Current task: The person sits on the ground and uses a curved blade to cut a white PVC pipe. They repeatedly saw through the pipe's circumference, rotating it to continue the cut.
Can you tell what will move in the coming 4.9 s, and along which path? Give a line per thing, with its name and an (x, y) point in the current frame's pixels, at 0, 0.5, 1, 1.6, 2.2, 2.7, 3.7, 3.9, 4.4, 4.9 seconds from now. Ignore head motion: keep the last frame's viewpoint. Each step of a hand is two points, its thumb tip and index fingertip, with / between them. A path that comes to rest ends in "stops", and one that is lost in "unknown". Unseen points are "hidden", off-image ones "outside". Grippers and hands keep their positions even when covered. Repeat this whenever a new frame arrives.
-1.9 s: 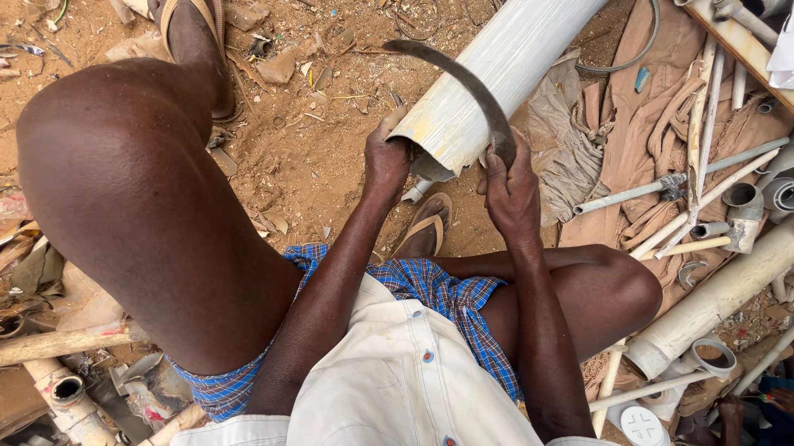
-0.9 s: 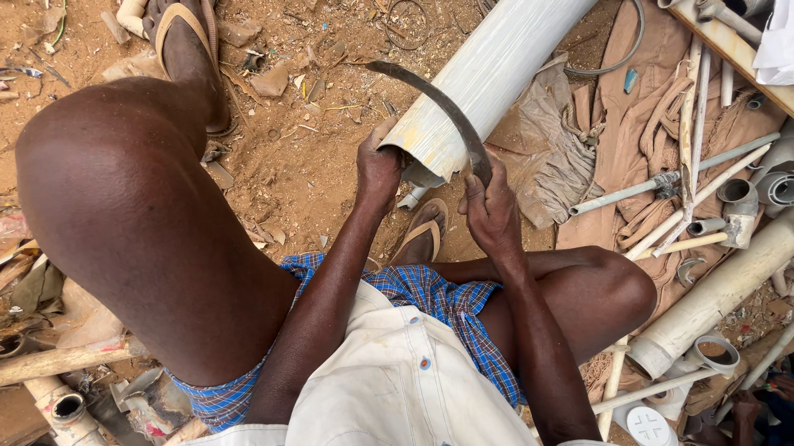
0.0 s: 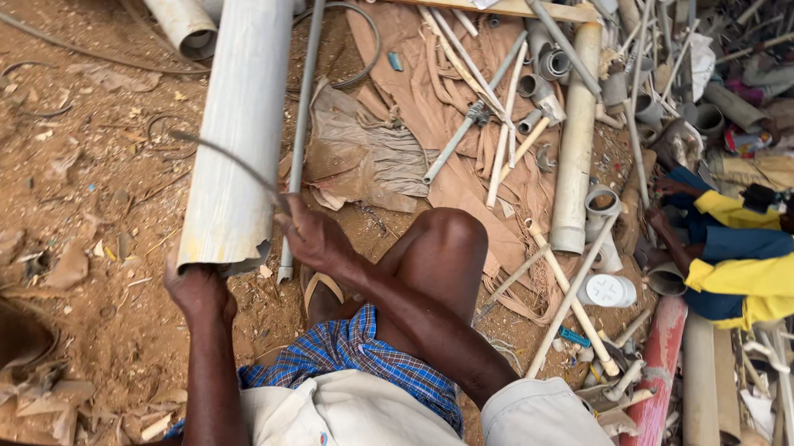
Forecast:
large white PVC pipe with a red end: (243, 111) (241, 69) (245, 53) (256, 44) (257, 40) (233, 40) (227, 51) (226, 44) (207, 85) (215, 79)
curved metal sickle: (254, 175) (257, 154) (259, 136) (253, 138) (242, 143) (237, 124) (230, 145) (224, 147) (231, 131) (243, 113)
left hand: (190, 246)/(195, 231) (173, 244)/(184, 228) (180, 237)/(193, 211) (185, 228)/(192, 199) (185, 232)/(189, 207) (158, 233)/(180, 212) (162, 229)/(179, 210) (166, 226)/(182, 207) (164, 240)/(174, 225) (186, 233)/(195, 221)
right hand: (286, 220)/(284, 189) (284, 198)/(287, 182) (282, 187)/(284, 181) (277, 186)/(279, 181) (271, 180)/(268, 169) (269, 173)/(274, 166) (263, 179)/(267, 155) (258, 181)/(261, 153) (268, 185)/(274, 149) (285, 174)/(286, 138)

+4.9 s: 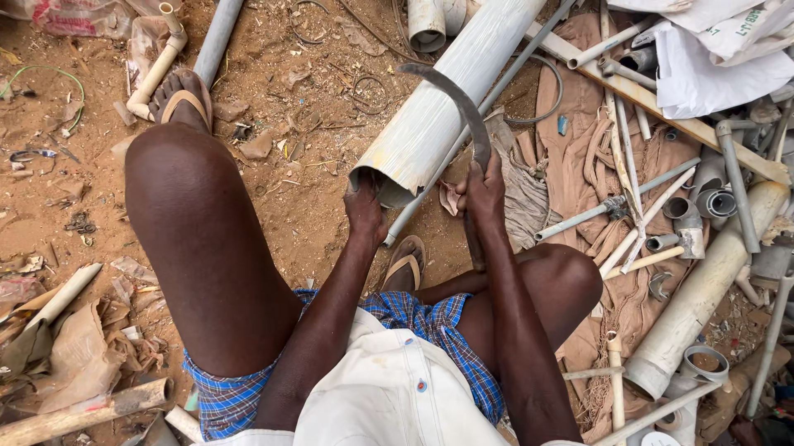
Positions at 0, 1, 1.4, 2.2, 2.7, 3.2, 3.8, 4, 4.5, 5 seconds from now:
large white PVC pipe with a red end: (457, 84) (463, 71) (461, 73) (475, 66) (478, 59) (477, 59) (479, 62) (481, 61) (484, 63) (472, 72)
curved metal sickle: (470, 110) (449, 121) (415, 151) (464, 119) (461, 125) (452, 136) (458, 129) (413, 151) (407, 149) (421, 138)
right hand: (471, 164)/(482, 143) (458, 173)/(464, 154) (430, 192)/(443, 165) (467, 175)/(475, 158) (465, 183)/(472, 164) (460, 189)/(463, 174) (461, 185)/(467, 168) (436, 194)/(444, 168) (426, 191)/(436, 167) (435, 187)/(442, 167)

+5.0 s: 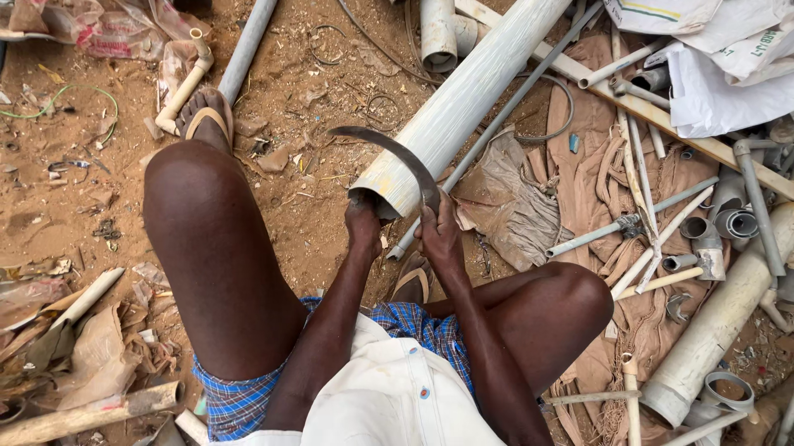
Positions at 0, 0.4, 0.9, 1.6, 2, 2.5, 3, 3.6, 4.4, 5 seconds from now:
large white PVC pipe with a red end: (464, 97) (459, 101) (457, 104) stops
curved metal sickle: (412, 161) (444, 147) (438, 152) (396, 175) (420, 159) (432, 155) (432, 157) (410, 166) stops
right hand: (425, 208)/(433, 188) (445, 198)/(454, 183) (440, 201)/(451, 182) (413, 214)/(424, 190) (430, 205)/(443, 183) (438, 205)/(454, 184) (438, 208)/(452, 187) (423, 212)/(434, 187) stops

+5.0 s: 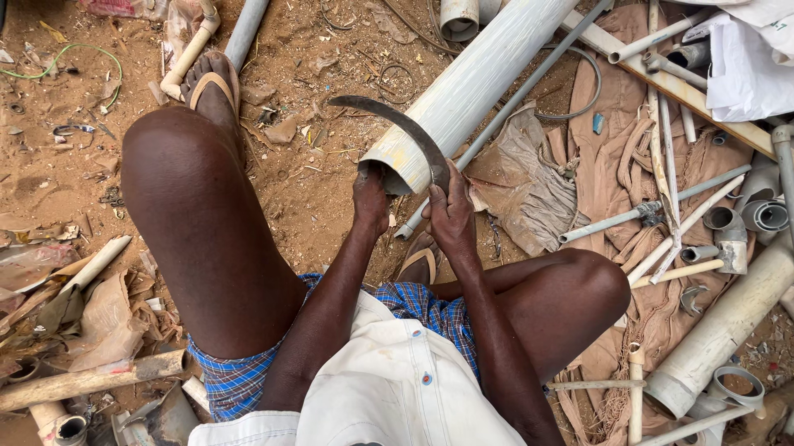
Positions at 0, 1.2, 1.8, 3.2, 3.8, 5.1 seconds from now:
large white PVC pipe with a red end: (478, 74) (478, 74) (490, 66) (507, 54) (509, 56) (498, 56)
curved metal sickle: (421, 138) (409, 148) (410, 146) (456, 127) (457, 125) (429, 137)
right hand: (432, 188)/(446, 162) (424, 191)/(435, 163) (427, 189)/(439, 162) (461, 175)/(474, 155) (459, 175)/(468, 156) (439, 175)/(451, 149)

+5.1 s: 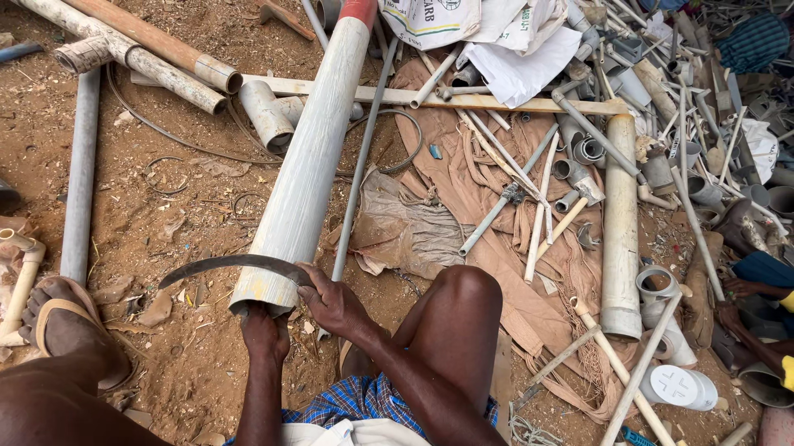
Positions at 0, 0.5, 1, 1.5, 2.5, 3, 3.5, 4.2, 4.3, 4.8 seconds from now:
curved metal sickle: (270, 263) (279, 253) (332, 128) (293, 207) (287, 223) (323, 173) (319, 188) (306, 197) (303, 199) (302, 203)
right hand: (298, 288)/(296, 260) (305, 288)/(310, 257) (357, 205)/(351, 186) (332, 244)/(328, 219) (321, 255)/(316, 232) (353, 226)/(349, 206) (344, 232)/(342, 214) (339, 240)/(336, 224) stops

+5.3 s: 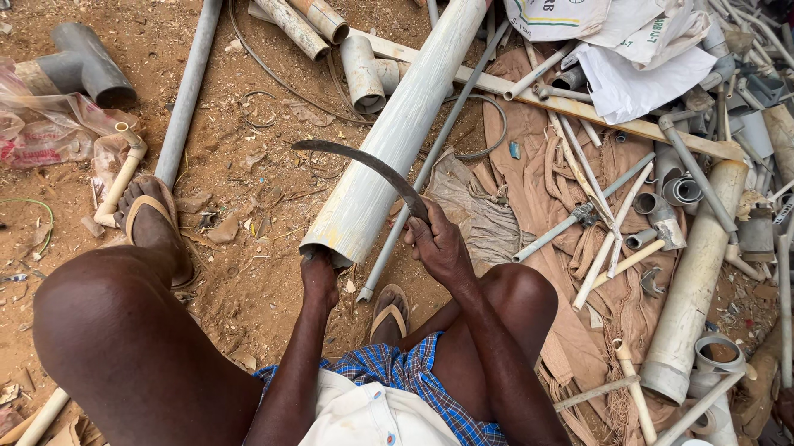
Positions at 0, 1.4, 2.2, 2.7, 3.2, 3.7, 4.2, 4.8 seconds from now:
curved metal sickle: (390, 173) (391, 174) (390, 174) (390, 175) (389, 177) (385, 183) (382, 186) (375, 191)
right hand: (411, 220)/(410, 199) (413, 221)/(413, 203) (416, 222)/(415, 202) (414, 222)/(413, 203) (412, 222)/(412, 203) (407, 226)/(407, 206) (405, 228)/(405, 207) (400, 232)/(399, 209)

